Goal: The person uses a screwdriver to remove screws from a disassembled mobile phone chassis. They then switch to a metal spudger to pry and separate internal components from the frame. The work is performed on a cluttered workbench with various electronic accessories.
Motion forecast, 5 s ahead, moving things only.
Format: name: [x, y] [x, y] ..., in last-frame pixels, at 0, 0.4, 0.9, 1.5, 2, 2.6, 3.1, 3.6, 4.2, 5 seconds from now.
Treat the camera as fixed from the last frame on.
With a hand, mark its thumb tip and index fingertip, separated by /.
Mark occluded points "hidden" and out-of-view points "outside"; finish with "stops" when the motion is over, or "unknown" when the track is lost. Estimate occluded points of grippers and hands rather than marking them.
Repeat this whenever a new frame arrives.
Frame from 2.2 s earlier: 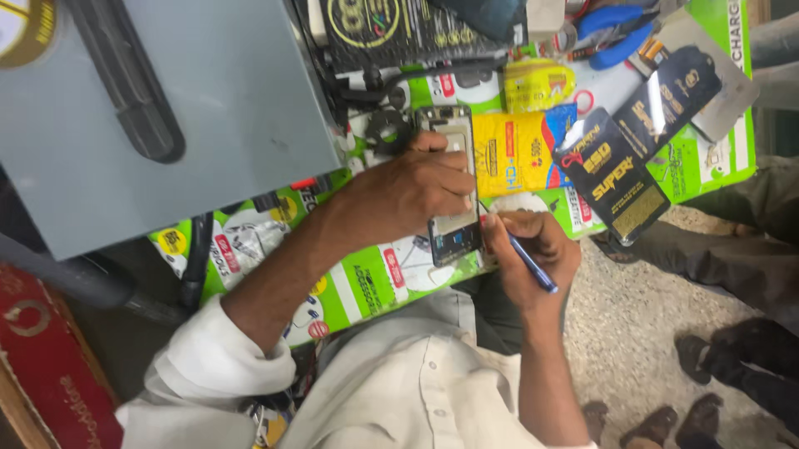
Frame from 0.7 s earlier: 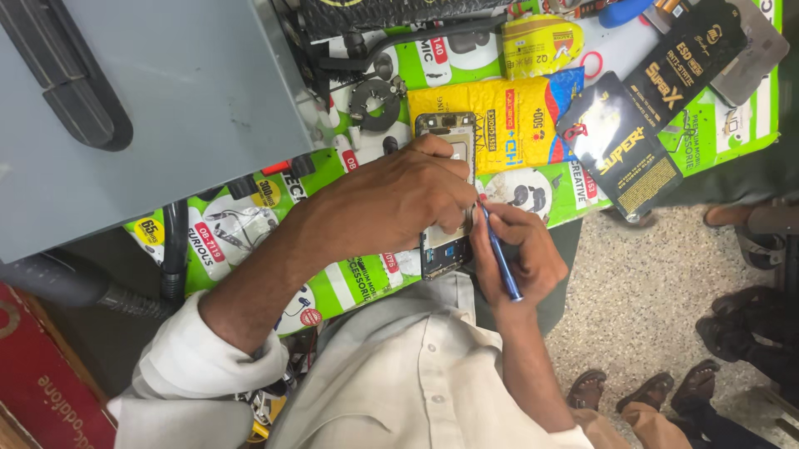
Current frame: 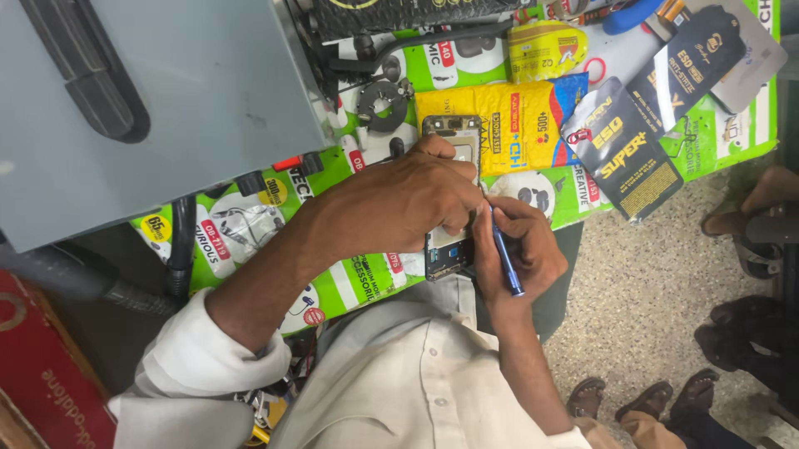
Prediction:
blue precision screwdriver: [501, 246] [498, 238] [498, 254] [503, 226] [512, 220] [564, 251] [522, 292] [504, 301] [502, 287] [503, 266]
left hand: [420, 233]/[437, 236] [416, 240]/[439, 238] [422, 239]/[439, 242] [423, 238]/[441, 236] [427, 237]/[441, 237] [441, 228]/[445, 239] [424, 225]/[441, 234] [412, 230]/[443, 239] stops
right hand: [482, 208]/[498, 228] [481, 205]/[495, 219] [483, 208]/[497, 226] [489, 190]/[502, 208] [494, 182]/[508, 199] [542, 230]/[560, 227] [499, 258]/[516, 259] [485, 257]/[499, 268] [484, 247]/[496, 258] [482, 223]/[495, 233]

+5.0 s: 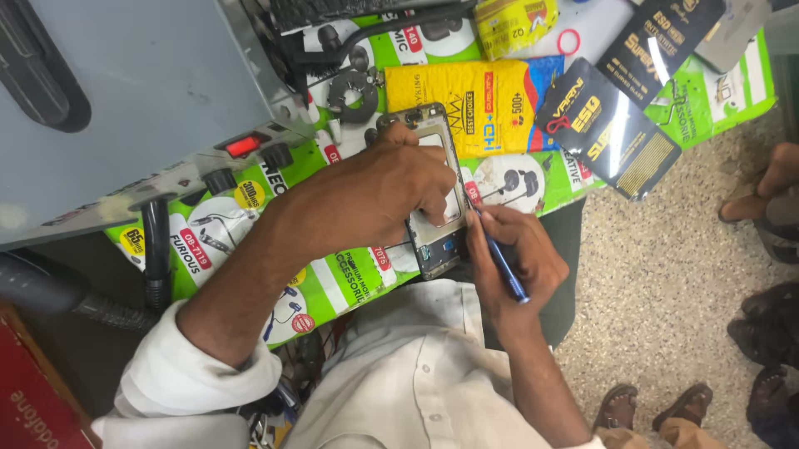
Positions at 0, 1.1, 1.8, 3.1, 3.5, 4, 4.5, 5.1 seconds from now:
disassembled phone chassis: [427, 191] [430, 197] [432, 197] [434, 184] [440, 183] [443, 188] stops
blue precision screwdriver: [497, 254] [498, 225] [492, 205] [582, 297] [562, 299] [556, 301] [554, 285] [550, 283]
left hand: [396, 225]/[432, 225] [401, 231]/[432, 230] [405, 231]/[433, 232] [410, 233]/[416, 230] [418, 243]/[440, 185] [425, 265]/[477, 184] [428, 248]/[483, 173] [429, 249]/[482, 177]
right hand: [471, 212]/[485, 220] [472, 191]/[486, 199] [466, 169]/[485, 172] [560, 265]/[580, 271] [539, 270]/[558, 273] [536, 266]/[550, 271] [530, 248]/[544, 260] [532, 243]/[544, 259]

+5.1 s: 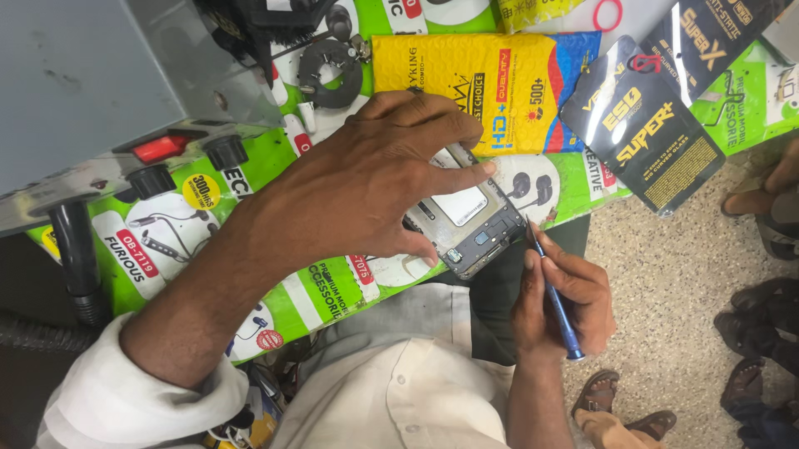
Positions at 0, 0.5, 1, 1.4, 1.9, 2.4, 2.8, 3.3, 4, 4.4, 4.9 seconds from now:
blue precision screwdriver: [554, 299] [561, 301] [568, 305] [568, 299] [566, 283] [571, 269] [585, 252] [586, 221] [580, 221] [576, 223] [588, 223]
left hand: [420, 258]/[487, 178] [418, 254]/[487, 177] [418, 255]/[487, 178] [419, 257]/[485, 178] [419, 257]/[486, 178] [420, 256]/[486, 167] [422, 257]/[486, 165] [423, 258]/[490, 164] [425, 249]/[518, 80] [430, 255]/[508, 58] [431, 247]/[505, 64]
right hand: [537, 252]/[549, 271] [549, 263]/[556, 277] [546, 254]/[558, 273] [537, 247]/[554, 269] [535, 235]/[558, 250] [533, 223]/[557, 237] [539, 209]/[561, 226] [535, 189]/[559, 198] [533, 184]/[555, 193] [531, 177]/[555, 190] [540, 181]/[561, 207]

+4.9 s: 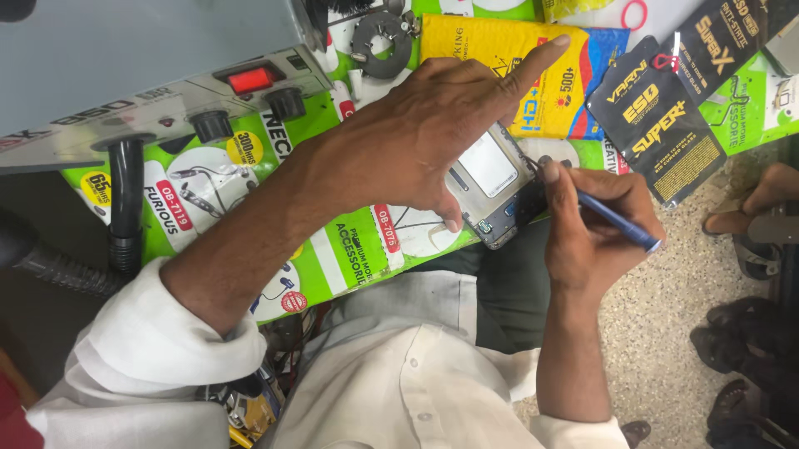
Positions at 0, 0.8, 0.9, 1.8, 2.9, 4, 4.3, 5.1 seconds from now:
disassembled phone chassis: [472, 160] [474, 160] [475, 158] [508, 166] [507, 182] [510, 179] [509, 181] [505, 184]
blue precision screwdriver: [599, 211] [593, 220] [616, 245] [620, 280] [583, 241] [581, 239] [581, 237] [588, 239]
left hand: [450, 226]/[552, 45] [447, 229]/[552, 51] [450, 229]/[551, 45] [515, 232]/[520, 105] [509, 246]/[507, 141] [514, 242]/[509, 139] [511, 244]/[507, 141] [514, 244]/[506, 145]
right hand: [557, 170]/[574, 196] [559, 186]/[573, 201] [576, 205]/[588, 223] [604, 234]/[625, 261] [567, 177]/[587, 213] [562, 176]/[583, 213] [568, 178]/[589, 216] [591, 173]/[598, 216]

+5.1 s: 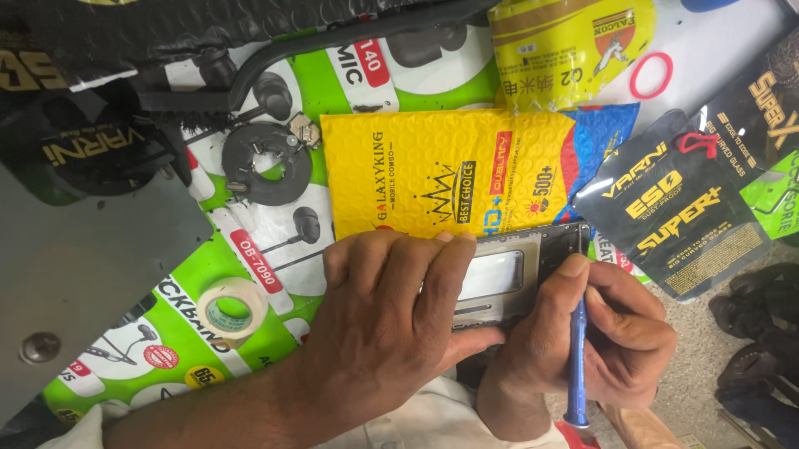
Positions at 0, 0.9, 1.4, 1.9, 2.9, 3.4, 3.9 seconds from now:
disassembled phone chassis: [472, 279] [471, 278] [455, 290] [438, 302] [436, 294] stops
blue precision screwdriver: [578, 337] [580, 333] [643, 347] [645, 294] [652, 110] stops
left hand: [485, 343]/[468, 243] [487, 340]/[471, 241] [461, 348]/[446, 261] [431, 343]/[430, 273] [435, 318]/[446, 246] [435, 329]/[446, 245] [432, 324]/[451, 224]
right hand: [584, 260]/[591, 311] [571, 260]/[580, 310] [661, 294]/[653, 307] [733, 95]/[794, 71] outside unknown

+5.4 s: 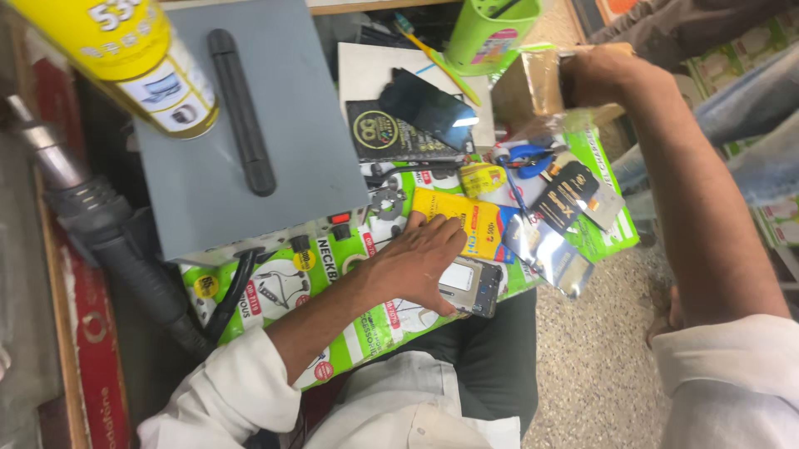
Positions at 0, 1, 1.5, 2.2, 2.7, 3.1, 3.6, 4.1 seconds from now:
yellow-handled scissors: hidden [583, 45] [650, 102] [508, 269] [634, 47] [687, 128] [547, 212] [568, 192]
taped brown cardboard box: [556, 90] [556, 90] [556, 90] [556, 90] [556, 90] [556, 90] [587, 126] [590, 125]
left hand: [446, 315]/[457, 244] [446, 314]/[458, 244] [446, 315]/[458, 244] [492, 267]/[503, 244] [467, 246]/[472, 214] [546, 169]/[540, 75] [508, 164]/[526, 84] [512, 160]/[534, 81]
right hand: [551, 100]/[544, 85] [592, 47]/[592, 41] [734, 87]/[702, 92] [498, 277]/[512, 257] [643, 31]/[647, 33] [684, 119]/[688, 119] [574, 207]/[587, 193] [639, 166]/[654, 155]

